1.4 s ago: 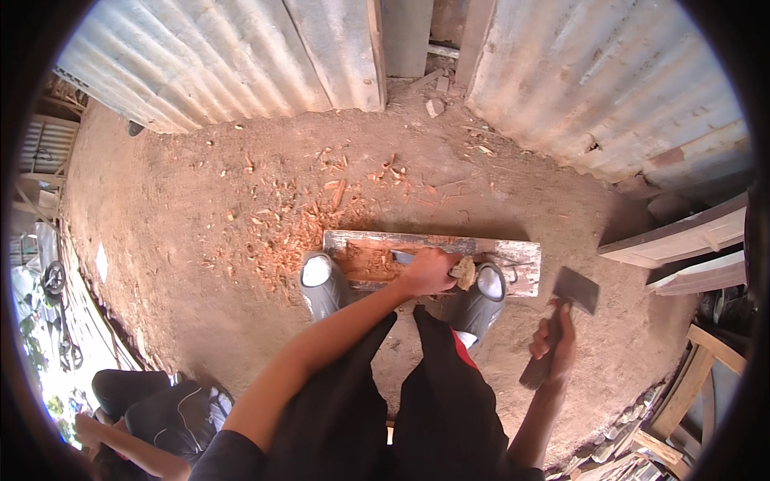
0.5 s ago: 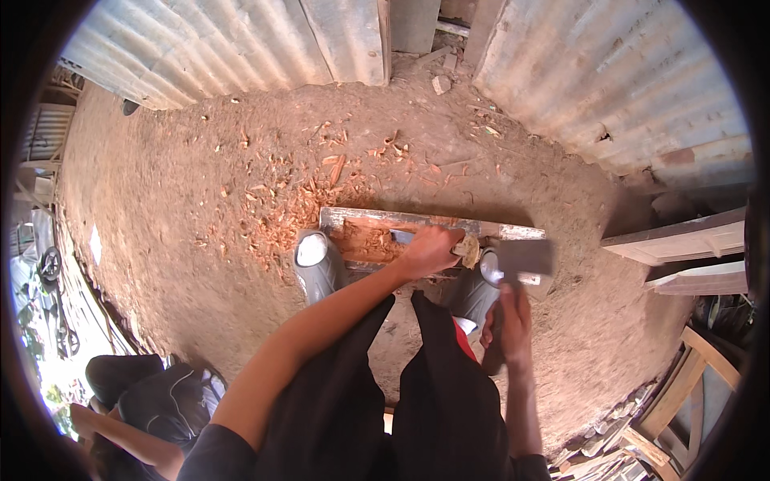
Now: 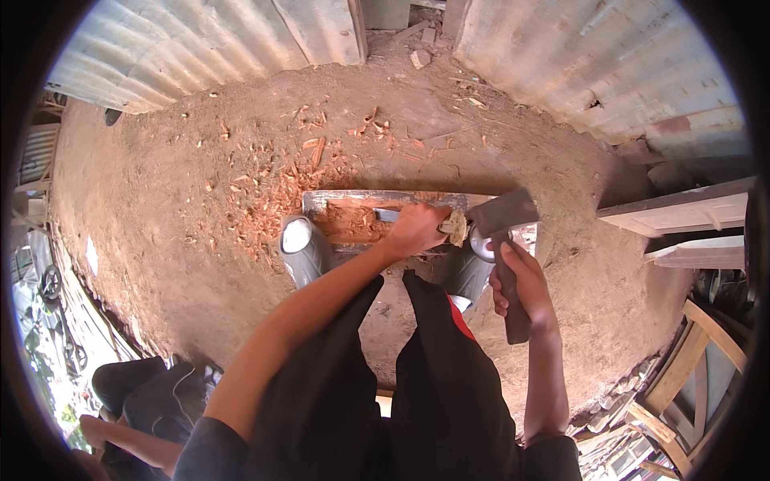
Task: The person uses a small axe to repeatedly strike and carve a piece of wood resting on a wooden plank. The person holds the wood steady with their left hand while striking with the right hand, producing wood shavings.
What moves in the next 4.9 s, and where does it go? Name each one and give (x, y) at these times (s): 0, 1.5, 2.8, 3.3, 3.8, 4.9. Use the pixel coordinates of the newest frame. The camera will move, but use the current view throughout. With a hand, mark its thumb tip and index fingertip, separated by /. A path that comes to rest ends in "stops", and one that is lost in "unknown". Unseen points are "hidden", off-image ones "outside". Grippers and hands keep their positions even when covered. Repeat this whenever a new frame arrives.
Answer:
small axe with dark handle: (504, 250) (496, 242) (509, 242) (491, 245) (511, 237) (489, 242)
left hand: (447, 230)/(440, 221) (443, 209)/(439, 195) (444, 216)/(441, 206) (438, 218)/(440, 197) (439, 216)/(442, 196) (433, 224)/(438, 202)
right hand: (507, 243)/(492, 250) (496, 230)/(482, 235) (509, 230)/(494, 236) (489, 239)/(478, 245) (502, 229)/(497, 226) (487, 235)/(479, 240)

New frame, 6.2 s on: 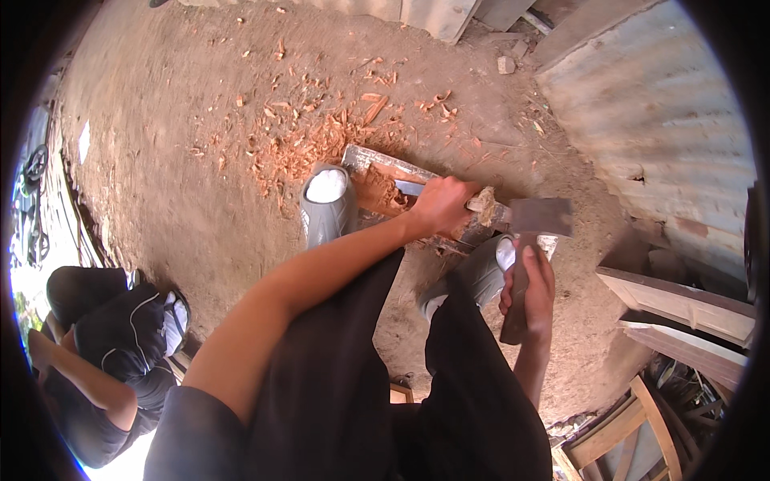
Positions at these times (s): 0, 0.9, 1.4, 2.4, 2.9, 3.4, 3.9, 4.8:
small axe with dark handle: (528, 255) (522, 255) (530, 258) (507, 250) (548, 246) (509, 255) (536, 250) (503, 251)
right hand: (530, 246)/(516, 241) (527, 248)/(513, 246) (508, 257)/(508, 246) (500, 253)/(495, 247) (537, 237)/(527, 233) (515, 248)/(505, 244) (522, 253)/(521, 241) (497, 255)/(497, 240)

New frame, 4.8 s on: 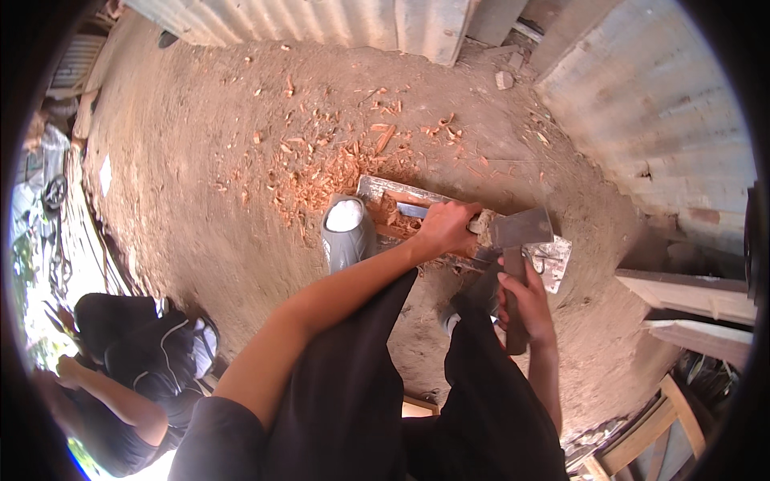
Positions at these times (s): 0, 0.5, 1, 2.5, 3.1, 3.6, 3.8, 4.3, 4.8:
small axe with dark handle: (515, 265) (519, 273) (523, 281) (519, 280) (533, 276) (524, 271) (537, 267) (529, 268) (521, 272)
chisel with frayed wooden handle: (448, 220) (434, 206) (434, 183) (457, 225) stops
left hand: (475, 231)/(480, 210) (462, 207)/(462, 196) (461, 170)/(461, 166) (475, 238)/(484, 216) (480, 239)/(487, 221) (478, 240)/(487, 222) (482, 235)/(488, 218) (480, 237)/(487, 218) (479, 236)/(482, 216)
right hand: (509, 269)/(509, 255) (510, 281)/(506, 269) (517, 288)/(511, 276) (510, 290)/(515, 280) (530, 276)/(528, 265) (520, 272)/(521, 262) (523, 267)/(522, 261) (525, 268)/(522, 261) (519, 269)/(515, 262)

